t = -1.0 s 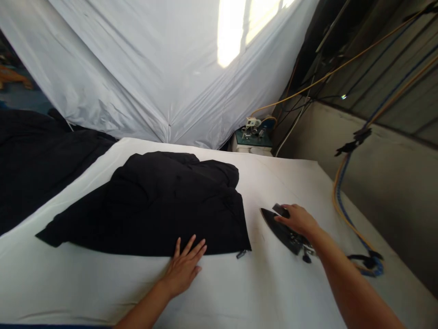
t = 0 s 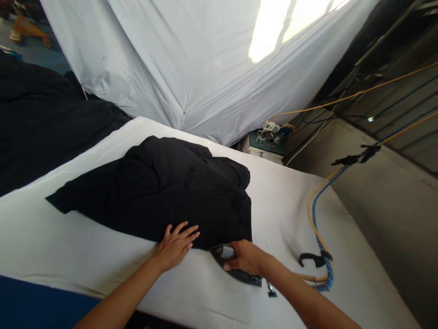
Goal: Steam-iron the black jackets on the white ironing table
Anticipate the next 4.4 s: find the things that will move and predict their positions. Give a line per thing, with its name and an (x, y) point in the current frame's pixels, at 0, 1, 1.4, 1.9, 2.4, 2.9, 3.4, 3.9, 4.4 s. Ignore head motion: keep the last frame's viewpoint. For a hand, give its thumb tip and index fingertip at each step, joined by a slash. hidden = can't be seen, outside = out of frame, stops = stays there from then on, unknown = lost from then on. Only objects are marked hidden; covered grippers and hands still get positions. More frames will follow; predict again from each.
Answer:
black jacket: (172, 195) (172, 195) (172, 195) (172, 195) (172, 195) (176, 195) (174, 198) (178, 197) (180, 200)
steam iron: (237, 264) (214, 260) (224, 259) (208, 266) (210, 271) (172, 259) (109, 240) (85, 232) (72, 231)
left hand: (187, 242)/(200, 233) (142, 221)/(144, 212) (88, 213)/(80, 218) unknown
right hand: (229, 267)/(228, 257) (204, 261)/(209, 248) (220, 265)/(219, 254) (201, 261)/(207, 251) (208, 268)/(212, 256) (180, 260)/(182, 247) (120, 247)/(137, 231) (104, 241)/(124, 229) (97, 242)/(118, 228)

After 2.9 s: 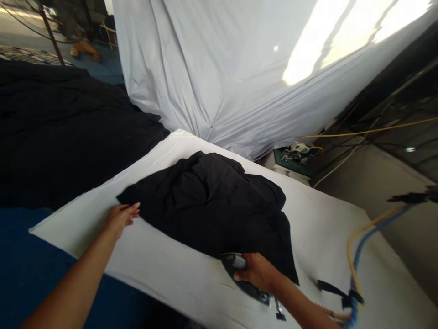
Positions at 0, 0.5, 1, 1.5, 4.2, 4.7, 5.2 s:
black jacket: (216, 208) (214, 211) (216, 210) (216, 213) hidden (225, 188) (221, 198)
steam iron: (246, 277) (189, 246) (171, 235) (164, 231) (352, 228) stops
left hand: (141, 205)/(134, 207) (144, 208)/(138, 210) (151, 210)/(149, 200) (161, 209)/(157, 198) unknown
right hand: (241, 279)/(238, 265) (188, 256)/(195, 242) (176, 248)/(185, 238) (170, 248)/(180, 236) unknown

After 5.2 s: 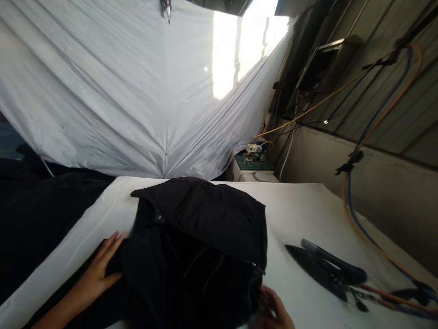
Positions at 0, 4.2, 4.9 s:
black jacket: (192, 251) (167, 288) (182, 277)
left hand: (117, 268)/(123, 239) (106, 245)/(110, 239) (165, 234)/(162, 234)

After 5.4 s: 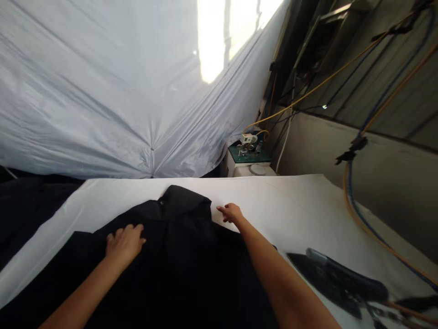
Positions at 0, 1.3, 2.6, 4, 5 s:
black jacket: (171, 270) (164, 305) outside (170, 328) (174, 324)
left hand: (144, 236)/(145, 229) (192, 268)/(196, 264) outside/(164, 317) (129, 303)/(152, 267) (145, 306)/(129, 276)
right hand: (216, 208)/(220, 211) (278, 261)/(279, 261) unknown

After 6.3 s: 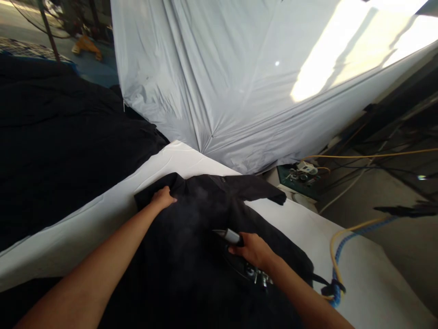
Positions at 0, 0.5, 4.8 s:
black jacket: (202, 256) (200, 251) (202, 302)
steam iron: (241, 254) (235, 253) outside
left hand: (176, 198)/(171, 192) (164, 199)/(162, 200) outside/(136, 296)
right hand: (232, 249)/(237, 246) (225, 250)/(231, 245) outside

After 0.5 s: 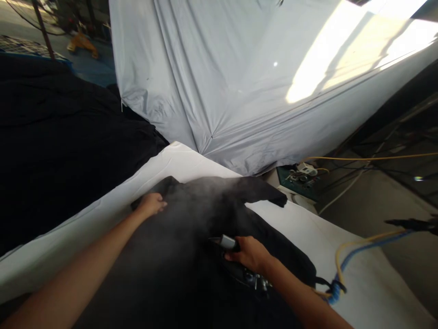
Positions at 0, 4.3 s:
black jacket: (202, 256) (206, 312)
steam iron: (240, 260) outside
left hand: (164, 203)/(162, 204) outside/(136, 308)
right hand: (229, 257)/(234, 251) outside

